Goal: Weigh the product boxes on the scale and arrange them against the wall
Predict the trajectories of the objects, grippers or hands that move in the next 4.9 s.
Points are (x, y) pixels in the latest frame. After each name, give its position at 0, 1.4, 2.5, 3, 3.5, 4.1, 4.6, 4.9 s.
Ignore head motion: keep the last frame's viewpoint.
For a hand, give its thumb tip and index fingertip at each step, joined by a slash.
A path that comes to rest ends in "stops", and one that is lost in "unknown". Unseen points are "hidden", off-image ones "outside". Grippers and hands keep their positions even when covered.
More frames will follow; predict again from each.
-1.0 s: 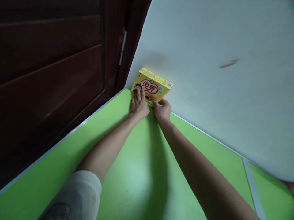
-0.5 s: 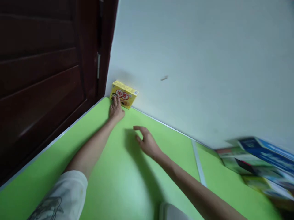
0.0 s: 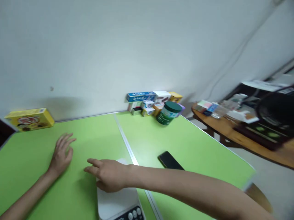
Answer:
small yellow and white soap box: (148, 111) (150, 112) (125, 176) (103, 147) (70, 123) (64, 120) (62, 119) (62, 119)
left hand: (71, 149)/(75, 140) (149, 115)/(150, 111) (114, 194)/(114, 162) (78, 153)/(74, 141) (62, 130)/(44, 126) (61, 130)/(45, 125) (56, 131)/(41, 125) (65, 134)/(67, 128)
right hand: (97, 184)/(84, 169) (156, 120)/(156, 117) (139, 179)/(130, 163) (108, 148)/(108, 142) (75, 124)/(75, 118) (71, 121)/(71, 117) (81, 146)/(78, 144) (111, 149)/(105, 149)

